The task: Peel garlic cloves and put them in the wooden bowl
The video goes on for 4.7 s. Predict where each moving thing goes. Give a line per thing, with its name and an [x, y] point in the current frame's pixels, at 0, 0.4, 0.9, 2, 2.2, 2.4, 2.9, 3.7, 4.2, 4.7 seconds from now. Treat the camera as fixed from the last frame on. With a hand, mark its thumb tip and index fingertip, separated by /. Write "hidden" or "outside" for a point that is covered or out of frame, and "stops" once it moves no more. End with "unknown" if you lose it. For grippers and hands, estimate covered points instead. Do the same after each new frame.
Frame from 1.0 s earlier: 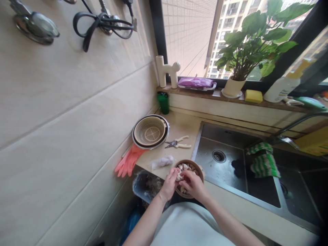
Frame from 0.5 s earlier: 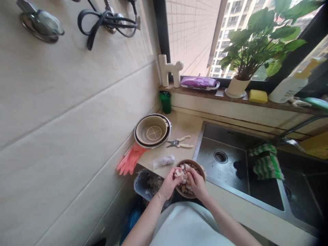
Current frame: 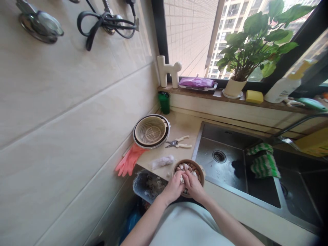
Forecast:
partly split garlic bulb: [182, 179] [182, 178] [182, 178] [182, 177] [183, 175] [182, 174] [181, 173] [182, 174] [182, 178] [183, 172]
left hand: [186, 183]/[188, 174] [185, 185]/[186, 174] [186, 185]/[187, 174] [186, 180]/[187, 173] [185, 180]/[185, 172] [185, 177]/[184, 170] [185, 176]/[185, 170] [179, 171]/[184, 171] [184, 176]/[187, 173] [182, 170]/[184, 173]
right hand: [184, 174]/[181, 178] [187, 174]/[186, 180] [186, 174]/[187, 177] [184, 175]/[183, 178] [186, 172]/[184, 175] [187, 170]/[186, 174] [185, 174]/[181, 169] [183, 174]/[184, 178] [183, 175]/[181, 172] [184, 171]/[182, 175]

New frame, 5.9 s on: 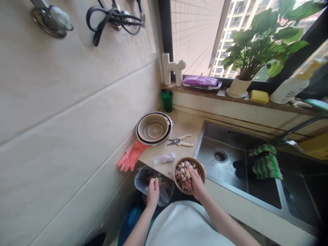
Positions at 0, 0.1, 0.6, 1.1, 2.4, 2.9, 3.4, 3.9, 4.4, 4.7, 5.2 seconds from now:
partly split garlic bulb: [189, 178] [189, 178] [184, 173] [185, 174] [185, 176] [185, 176] [185, 176] [186, 175] [181, 177] hidden hidden
small garlic clove: hidden hidden hidden hidden hidden hidden hidden hidden hidden [149, 179] [157, 180]
left hand: [159, 180]/[159, 183] [158, 185]/[159, 185] [182, 177]/[182, 172] [186, 174]/[187, 172] [184, 178]/[186, 177] [184, 176]/[186, 176] [185, 176]/[185, 175] [184, 173]/[186, 171] [178, 173]/[178, 173] [152, 180]/[151, 177] [157, 181]/[156, 178]
right hand: [188, 168]/[188, 174] [188, 168]/[188, 173] [186, 170]/[187, 172] [186, 170]/[185, 174] [184, 179]/[180, 177] [184, 178]/[184, 181] [185, 179]/[187, 182] [185, 177]/[184, 179] [184, 176]/[185, 182] [159, 189]/[158, 190] [187, 145]/[186, 136]

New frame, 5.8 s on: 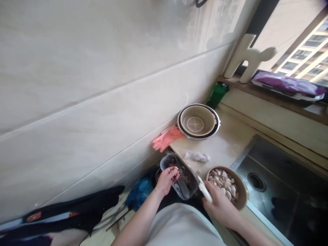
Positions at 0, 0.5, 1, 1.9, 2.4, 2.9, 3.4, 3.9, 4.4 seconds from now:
cream-handled shears: [202, 186] [182, 187] [180, 186] [185, 197] [188, 194] [182, 189] [180, 189] [179, 188] [222, 179]
small garlic clove: [176, 169] [172, 172] [172, 172] [203, 179] [199, 172] stops
small garlic clove: hidden hidden hidden hidden hidden [170, 173] [170, 175] [171, 179] [191, 177]
left hand: [177, 170]/[176, 169] [174, 173]/[174, 174] [174, 173]/[173, 174] [200, 181]/[200, 179] [191, 175]/[190, 170] [171, 175]/[170, 173] [172, 176]/[171, 176] [173, 177]/[171, 178] [192, 178]/[193, 176]
right hand: [207, 197]/[202, 188] [186, 201]/[187, 198] [182, 198]/[184, 197] [183, 206]/[182, 198] [186, 204]/[185, 195] [186, 201]/[184, 194] [184, 201]/[182, 197] [181, 199]/[181, 196] [215, 187]/[215, 181]

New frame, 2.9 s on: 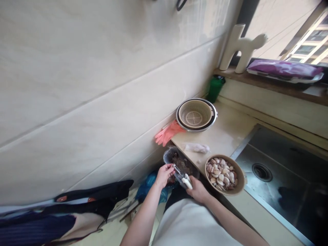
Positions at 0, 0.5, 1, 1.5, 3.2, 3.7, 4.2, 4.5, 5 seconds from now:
cream-handled shears: [184, 178] [183, 179] [183, 179] [220, 166] [230, 139] stops
white mesh garlic bag: [197, 148] [197, 148] [197, 148] [197, 148] [185, 159] [194, 144] [198, 144] stops
small garlic clove: [174, 165] [174, 168] [176, 172] [193, 167] hidden hidden hidden hidden hidden
whole white garlic bulb: hidden hidden hidden hidden [181, 164] [181, 166] [180, 164] [180, 166] [177, 170]
left hand: [175, 167]/[174, 165] [177, 169]/[176, 169] [177, 170]/[176, 171] [193, 168]/[195, 167] [178, 158]/[180, 158] [180, 157]/[181, 160] [179, 159]/[179, 160] [179, 160]/[181, 163] [177, 164]/[178, 167]
right hand: [189, 190]/[187, 184] [188, 191]/[186, 187] [185, 190]/[185, 187] [215, 175]/[216, 171] [190, 154]/[187, 157] [201, 146]/[198, 139] [184, 159]/[182, 155] [179, 166]/[179, 164] [181, 167]/[179, 169]

